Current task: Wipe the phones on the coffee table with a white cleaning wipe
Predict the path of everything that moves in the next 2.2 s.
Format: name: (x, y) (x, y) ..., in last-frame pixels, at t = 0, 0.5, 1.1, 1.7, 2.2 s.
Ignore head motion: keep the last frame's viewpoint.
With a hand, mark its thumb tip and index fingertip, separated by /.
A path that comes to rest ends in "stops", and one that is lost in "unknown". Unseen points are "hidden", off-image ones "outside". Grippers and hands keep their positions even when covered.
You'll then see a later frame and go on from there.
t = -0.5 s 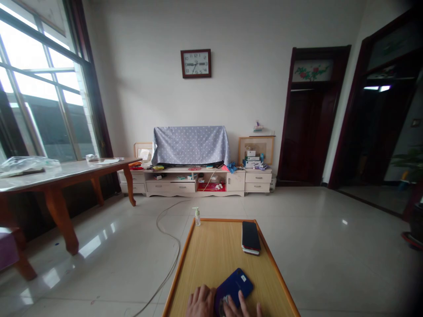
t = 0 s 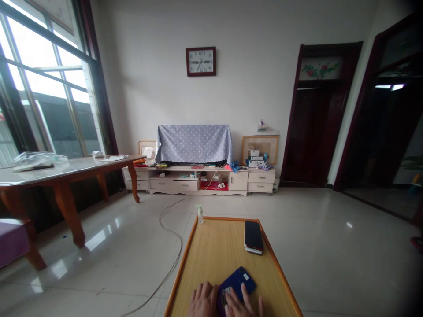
white cleaning wipe: hidden (226, 289) (237, 275) (227, 277) (241, 280)
left hand: (220, 309)/(219, 293) (223, 310)/(220, 293) (223, 312)/(220, 292) (217, 306)/(219, 293) outside/(221, 293)

